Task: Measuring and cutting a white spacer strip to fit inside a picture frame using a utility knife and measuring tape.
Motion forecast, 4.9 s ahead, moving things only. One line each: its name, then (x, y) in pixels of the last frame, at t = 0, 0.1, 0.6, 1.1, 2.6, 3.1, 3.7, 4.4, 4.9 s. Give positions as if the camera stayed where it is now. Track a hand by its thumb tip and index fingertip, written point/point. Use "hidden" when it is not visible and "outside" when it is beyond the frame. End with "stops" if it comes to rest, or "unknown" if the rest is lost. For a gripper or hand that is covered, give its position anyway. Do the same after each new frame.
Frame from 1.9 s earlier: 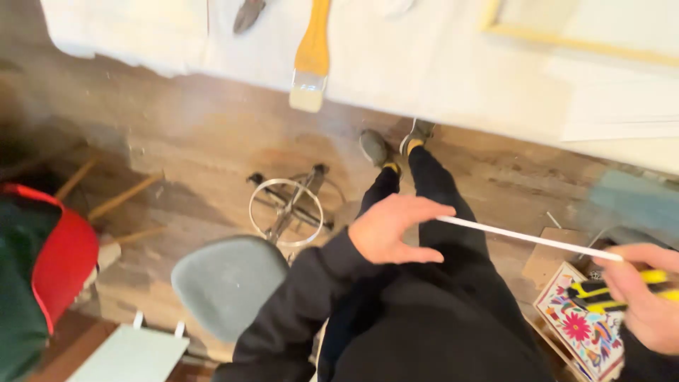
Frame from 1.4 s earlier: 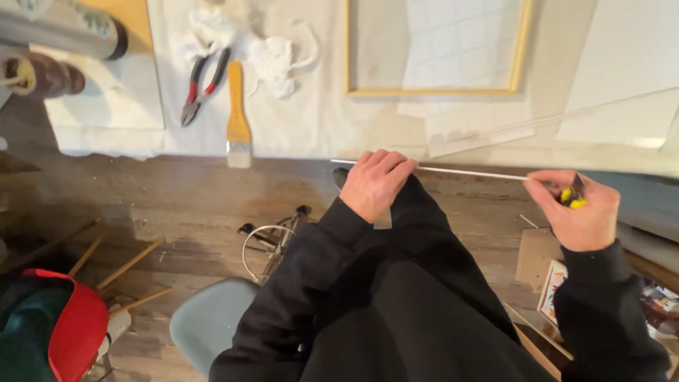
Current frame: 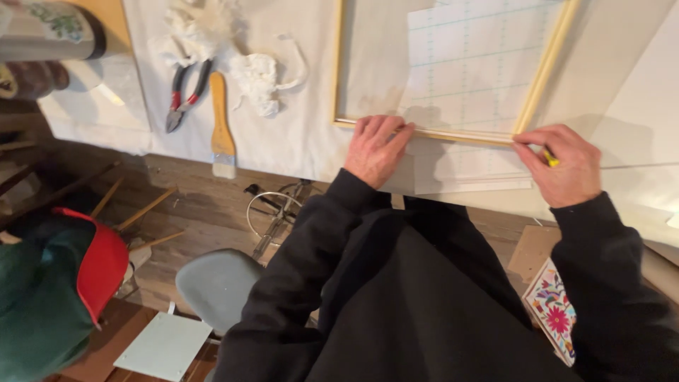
thin white spacer strip: (430, 132) (433, 132) (436, 130) (432, 127) (428, 133) (435, 130) (428, 126) (425, 119) (395, 212)
yellow and black utility knife: (547, 156) (546, 159) (549, 156) (534, 153) (540, 151) (549, 151) (532, 132) (535, 140) (567, 203)
left hand: (402, 143)/(412, 125) (401, 144)/(413, 126) (400, 141)/(417, 126) (397, 141)/(412, 121) (341, 130)/(340, 124) (352, 131)/(351, 118) (352, 131)/(350, 123) (349, 135)/(345, 126) (406, 248)/(406, 223)
right hand: (516, 146)/(521, 140) (517, 146)/(520, 139) (519, 153)/(523, 137) (509, 149)/(513, 139) (515, 153)/(523, 144) (517, 149)/(524, 140) (507, 132)/(519, 125) (514, 134)/(524, 131) (502, 224)/(504, 203)

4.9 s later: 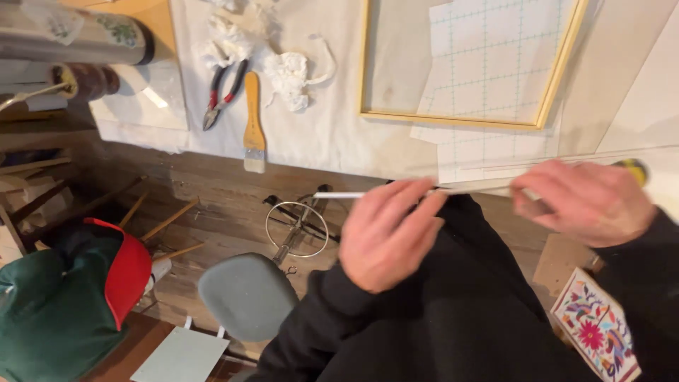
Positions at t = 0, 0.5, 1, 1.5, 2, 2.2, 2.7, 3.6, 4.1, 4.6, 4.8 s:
thin white spacer strip: (419, 192) (331, 265) (344, 304) (314, 351) (313, 356) (311, 360) (301, 366) (268, 366) (290, 377) (317, 337) (340, 286)
yellow and black utility knife: (584, 183) (497, 267) (431, 322) outside outside outside outside outside outside (434, 339) (472, 293)
left hand: (433, 217)/(434, 189) (393, 245)/(402, 229) (356, 306)/(362, 295) (349, 364)/(343, 366) outside outside outside outside outside (387, 351)/(392, 346) (409, 293)/(417, 283)
right hand: (521, 207)/(522, 186) (463, 255)/(467, 237) (412, 314)/(405, 304) (367, 354)/(366, 364) outside outside outside (386, 370)/outside (377, 367)/(375, 376) (407, 326)/(408, 322) (451, 281)/(450, 272)

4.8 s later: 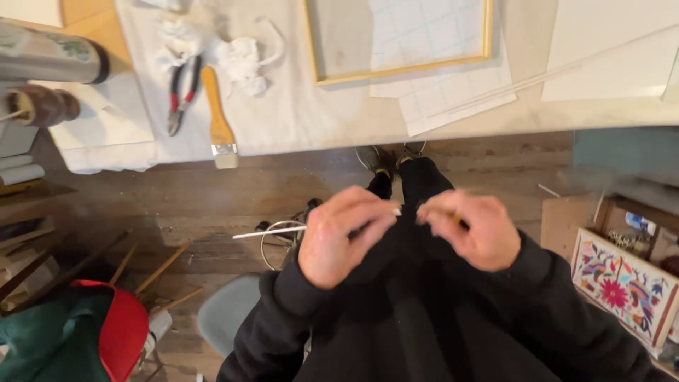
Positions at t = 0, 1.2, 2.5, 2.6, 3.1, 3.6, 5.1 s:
thin white spacer strip: (316, 225) (359, 143) (361, 136) (360, 137) (359, 138) (360, 137) (354, 141)
yellow and black utility knife: (456, 219) (481, 214) (434, 167) stops
left hand: (388, 220)/(393, 205) (411, 139)/(424, 121) (414, 144)/(425, 127) (414, 144)/(425, 126) (413, 146)/(424, 127) stops
right hand: (433, 212)/(430, 204) (464, 200)/(469, 184) (427, 176)/(436, 146) (427, 176)/(434, 146) (426, 177)/(431, 146) (426, 180)/(432, 150) (425, 186)/(431, 152)

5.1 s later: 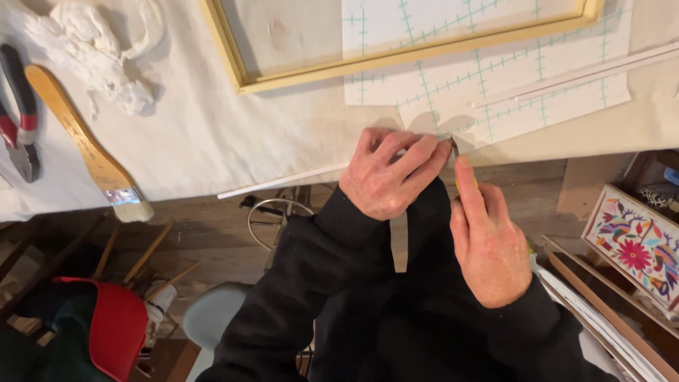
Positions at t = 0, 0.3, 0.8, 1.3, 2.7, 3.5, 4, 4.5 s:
thin white spacer strip: (335, 167) (335, 169) (338, 167) (339, 171) outside (233, 370) outside outside
yellow and black utility knife: (460, 191) (460, 193) (466, 194) (482, 200) (348, 206) (426, 318) outside outside
left hand: (425, 167)/(443, 141) (426, 168)/(443, 141) (427, 167)/(446, 141) (430, 168)/(450, 143) outside outside outside outside
right hand: (450, 210)/(461, 165) (450, 209)/(464, 163) (456, 208)/(466, 161) (463, 210)/(488, 162) (359, 222)/(343, 199) (391, 333)/(389, 304) outside outside

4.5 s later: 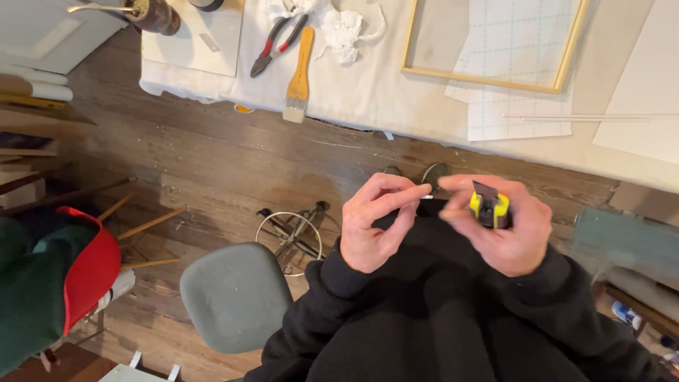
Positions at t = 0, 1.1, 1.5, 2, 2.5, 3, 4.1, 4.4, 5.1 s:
thin white spacer strip: (419, 197) (430, 207) (434, 206) (431, 209) (434, 210) (426, 217) (414, 226) (413, 219) (463, 167)
yellow and black utility knife: (490, 206) (491, 268) (494, 276) (493, 277) (496, 286) (498, 278) (510, 250) (512, 243) (526, 214)
left hand: (414, 205)/(427, 186) (460, 247)/(465, 235) (464, 256)/(471, 245) (464, 259)/(470, 247) (467, 270)/(473, 254) (468, 264)/(476, 249) (480, 251)/(491, 236) (489, 243)/(498, 227) (518, 184)/(531, 172)
right hand: (450, 205)/(470, 183) (467, 250)/(482, 227) (469, 255)/(486, 233) (461, 254)/(482, 234) (465, 251)/(488, 238) (471, 254)/(490, 237) (492, 252)/(494, 236) (497, 245)/(496, 231) (511, 209)/(502, 205)

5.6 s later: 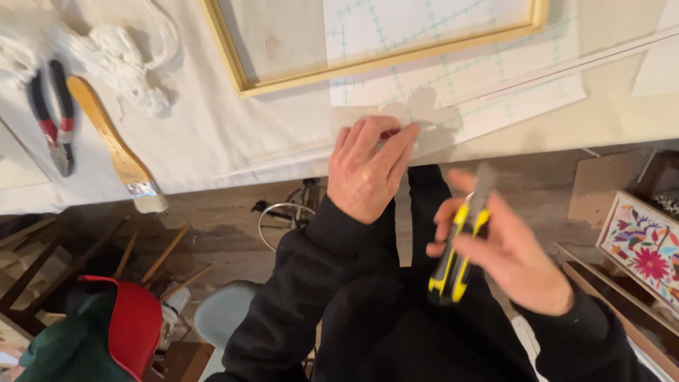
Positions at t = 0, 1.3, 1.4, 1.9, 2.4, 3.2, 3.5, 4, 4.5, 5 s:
yellow and black utility knife: (462, 240) (439, 176) (439, 175) (438, 176) (439, 180) (440, 178) (444, 170) (444, 173) (442, 175) (437, 183)
left hand: (407, 145)/(413, 126) (391, 143)/(419, 120) (392, 141)/(420, 120) (400, 147)/(419, 121) (403, 146)/(418, 121) (402, 149)/(416, 123) (400, 151)/(416, 125) (400, 154)/(414, 129) stops
right hand: (465, 229)/(453, 181) (435, 180)/(434, 140) (435, 181)/(434, 140) (435, 184)/(434, 141) (434, 185)/(433, 143) (435, 187)/(431, 145) stops

